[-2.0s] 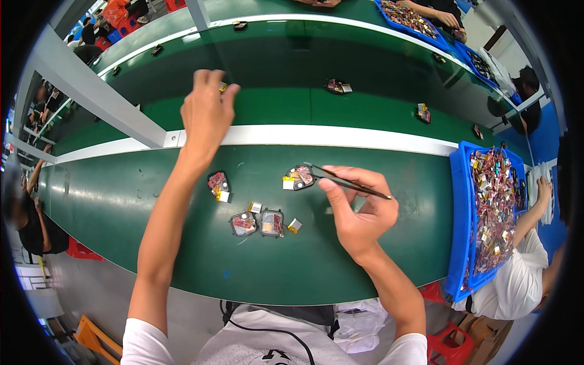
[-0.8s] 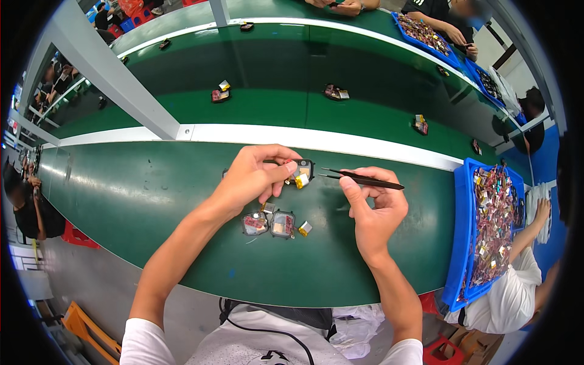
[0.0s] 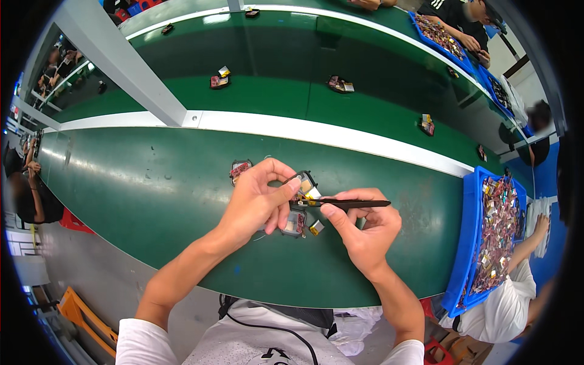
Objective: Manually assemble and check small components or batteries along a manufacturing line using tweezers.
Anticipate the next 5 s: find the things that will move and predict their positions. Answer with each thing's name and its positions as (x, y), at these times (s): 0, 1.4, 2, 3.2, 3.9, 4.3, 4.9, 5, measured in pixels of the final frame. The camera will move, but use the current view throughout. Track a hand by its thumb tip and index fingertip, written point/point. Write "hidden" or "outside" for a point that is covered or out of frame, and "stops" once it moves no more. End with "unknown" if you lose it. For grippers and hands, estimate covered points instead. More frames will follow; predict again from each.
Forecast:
black tweezers: (349, 203) (359, 198) (360, 210) (374, 223) (368, 224) (368, 230) (362, 242) (363, 242)
small black casing with battery: (304, 187) (319, 191) (323, 200) (340, 211) (346, 209) (351, 206) (348, 213) (350, 212)
left hand: (296, 181)/(292, 183) (313, 186)/(309, 185) (314, 187)/(321, 189) (330, 199)/(336, 192) (333, 200)/(336, 192) (334, 199)/(337, 189) (340, 203)/(333, 195) (338, 201)/(331, 196)
right hand: (327, 205)/(340, 196) (337, 200)/(346, 196) (337, 210)/(349, 203) (348, 220)/(358, 219) (350, 222)/(359, 219) (355, 223)/(359, 223) (350, 233)/(348, 231) (351, 233)/(350, 230)

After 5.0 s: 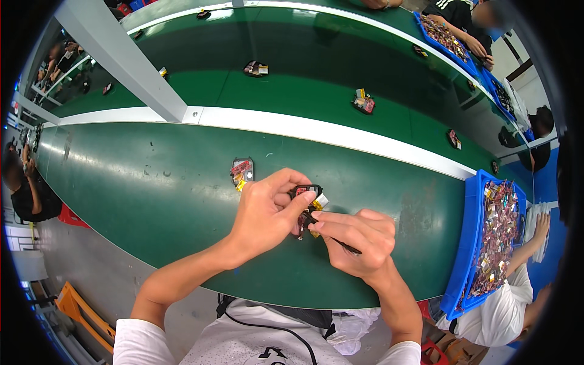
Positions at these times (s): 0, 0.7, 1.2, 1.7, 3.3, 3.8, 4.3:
black tweezers: (339, 240) (364, 220) (345, 221) (347, 220) (344, 197) (343, 205) (335, 213)
small black casing with battery: (308, 200) (283, 122) (207, 44) hidden (164, 69) stops
small black casing with battery: (255, 68) (255, 68) (255, 68) (234, 68) (298, 194) (298, 196) (290, 195)
left hand: (311, 195)/(307, 190) (292, 116)/(289, 115) (224, 51)/(221, 48) (230, 67)/(225, 65) (294, 195)/(295, 180) (288, 188)/(298, 182) (282, 188)/(294, 180)
right hand: (327, 230)/(322, 226) (343, 209)/(356, 209) (326, 212)/(335, 210) (327, 214)/(338, 213) (323, 198)/(332, 192) (321, 206)/(332, 201) (310, 210)/(323, 208)

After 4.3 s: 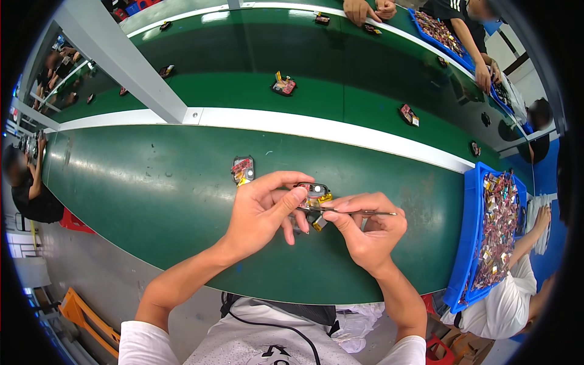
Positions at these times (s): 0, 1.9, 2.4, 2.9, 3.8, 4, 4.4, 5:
black tweezers: (352, 212) (369, 188) (357, 192) (352, 191) (337, 198) stops
small black casing with battery: (313, 196) (306, 80) (284, 78) stops
small black casing with battery: (284, 86) (284, 86) (239, 80) (229, 72) (283, 188) (282, 185) (285, 186) (292, 189)
left hand: (301, 189)/(310, 181) (309, 74)/(296, 70) (240, 79)/(230, 98) (228, 68)/(223, 76) (286, 186)/(289, 177) (285, 185)/(289, 176) (286, 186)/(291, 177) (288, 190)/(295, 180)
right hand: (328, 209)/(341, 208) (350, 183)/(362, 177) (337, 189)/(348, 183) (331, 190)/(342, 182) (321, 202)/(330, 194) stops

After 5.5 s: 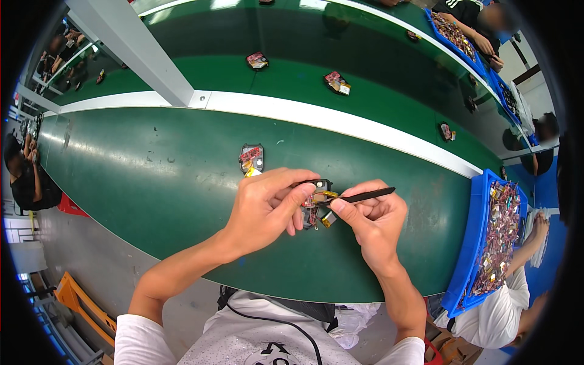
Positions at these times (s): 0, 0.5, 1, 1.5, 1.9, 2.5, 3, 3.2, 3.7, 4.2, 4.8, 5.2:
black tweezers: (358, 196) (354, 215) (355, 215) (354, 213) (347, 231) (358, 221) (355, 213) (353, 212) (349, 207) (349, 207) (358, 200) (361, 195)
small black casing with battery: (317, 193) (317, 195) (317, 193) (314, 191) (312, 191) (321, 163) (247, 28) (239, 34) (218, 52) stops
small black casing with battery: (337, 83) (337, 83) (337, 83) (337, 83) (337, 83) (337, 83) (337, 83) (285, 69) (277, 84) (276, 82) (286, 132) (314, 180)
left hand: (308, 186)/(316, 179) (307, 184)/(319, 182) (310, 187)/(319, 179) (306, 187)/(314, 176) (308, 190)/(315, 179) (308, 153)/(309, 143) (252, 43)/(251, 37) (269, 60)/(268, 55) (262, 70)/(256, 72) (263, 72)/(256, 78) (263, 113)/(264, 108) (303, 169)/(304, 162)
right hand: (336, 202)/(346, 194) (332, 211)/(346, 210) (332, 211)/(345, 209) (329, 210)/(343, 203) (328, 218)/(329, 217) (334, 210)/(340, 208) (333, 204)/(345, 202) (330, 204)/(342, 202) (330, 204)/(341, 200) (329, 204)/(340, 198) (329, 204)/(342, 194) (338, 199)/(350, 190)

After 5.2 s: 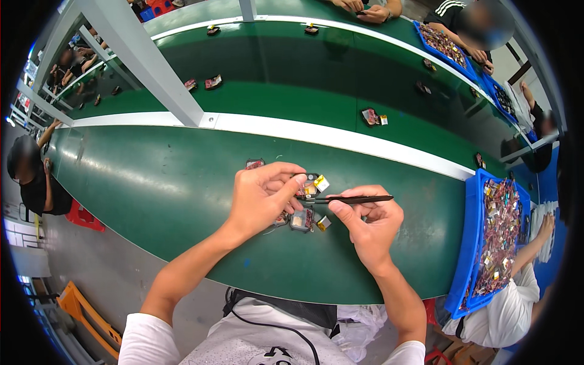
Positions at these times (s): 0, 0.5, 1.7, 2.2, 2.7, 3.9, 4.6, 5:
black tweezers: (352, 199) (350, 200) (348, 212) (348, 212) (348, 209) (353, 206) (337, 210) (356, 192)
small black casing with battery: (308, 185) (310, 188) (313, 191) (311, 188) (310, 187) (269, 87) (239, 81) (239, 81)
small black casing with battery: (371, 117) (371, 117) (371, 117) (371, 117) (371, 117) (371, 117) (292, 103) (308, 188)
left hand: (301, 179)/(303, 174) (302, 186)/(305, 178) (306, 187)/(315, 182) (306, 190)/(314, 179) (306, 193)/(312, 178) (266, 90)/(264, 86) (285, 98)/(278, 99) (304, 181)/(305, 175)
right hand: (332, 203)/(343, 196) (332, 201)/(343, 194) (329, 209)/(340, 207) (330, 209)/(340, 206) (329, 207)/(341, 202) (334, 200)/(343, 197) (320, 205)/(328, 202) (333, 195)/(344, 189)

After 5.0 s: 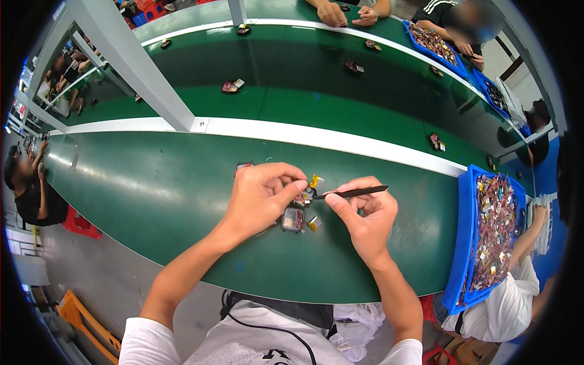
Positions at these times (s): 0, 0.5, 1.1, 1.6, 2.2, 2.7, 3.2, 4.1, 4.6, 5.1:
black tweezers: (352, 193) (348, 199) (349, 193) (351, 191) (349, 199) (347, 205) (345, 207) (334, 221) (356, 192) (359, 191)
small black casing with battery: (305, 192) (306, 194) (307, 193) (312, 190) (313, 190) (310, 188) (308, 186) (308, 192) (266, 88) (264, 91)
left hand: (300, 183)/(300, 177) (303, 190)/(305, 181) (307, 196)/(308, 183) (305, 192)/(305, 181) (303, 184)/(307, 180) (301, 185)/(304, 178) (302, 190)/(305, 178) (302, 188)/(303, 181) (254, 76)/(246, 68) (302, 219)/(298, 205)

